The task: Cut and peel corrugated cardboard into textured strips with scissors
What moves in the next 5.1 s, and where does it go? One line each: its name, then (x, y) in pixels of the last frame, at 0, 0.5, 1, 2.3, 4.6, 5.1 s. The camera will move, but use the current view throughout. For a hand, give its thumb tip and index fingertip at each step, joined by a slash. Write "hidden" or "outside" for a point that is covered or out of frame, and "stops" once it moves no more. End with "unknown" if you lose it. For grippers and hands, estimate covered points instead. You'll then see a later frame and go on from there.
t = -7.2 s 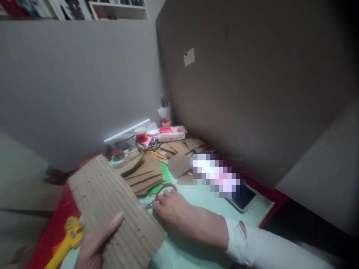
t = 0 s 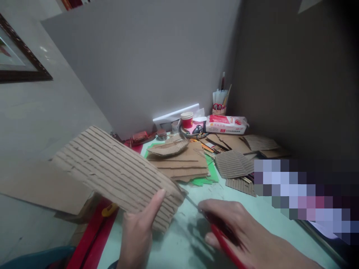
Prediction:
rectangular corrugated cardboard piece: (119, 176) (140, 179) (155, 184) (169, 191) (165, 187) (171, 189)
red-handled scissors: (214, 226) (232, 219) (261, 215) (215, 193) stops
left hand: (162, 188)/(159, 187) (163, 190)/(151, 174) (167, 193)/(161, 183) (187, 200)/(172, 185) (189, 201)/(174, 185) (189, 210)/(177, 193)
right hand: (201, 235)/(205, 230) (215, 192)/(209, 245) (253, 189)/(238, 245) (217, 205)/(232, 229) (209, 204)/(207, 211) (208, 202)/(202, 206)

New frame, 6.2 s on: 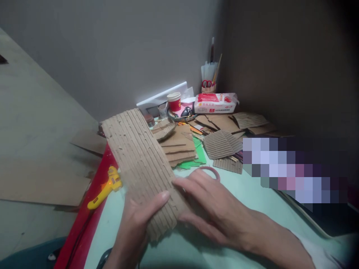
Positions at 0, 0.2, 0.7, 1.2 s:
rectangular corrugated cardboard piece: (143, 172) (149, 174) (145, 171) (127, 175)
left hand: (167, 188)/(154, 168) (170, 189)/(159, 170) (168, 189)/(161, 180) (145, 178)/(137, 168)
right hand: (180, 214)/(173, 186) (181, 218)/(174, 192) (180, 222)/(171, 198) (193, 193)/(192, 191)

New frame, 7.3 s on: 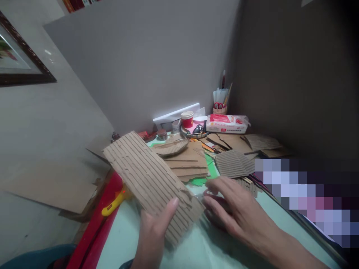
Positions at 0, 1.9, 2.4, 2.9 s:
rectangular corrugated cardboard piece: (153, 187) (166, 188) (166, 184) (158, 186)
left hand: (176, 195)/(169, 186) (192, 207)/(182, 194) (193, 210)/(183, 201) (187, 201)/(177, 185)
right hand: (207, 197)/(207, 200) (207, 206)/(196, 201) (211, 195)/(207, 206) (196, 216)/(200, 212)

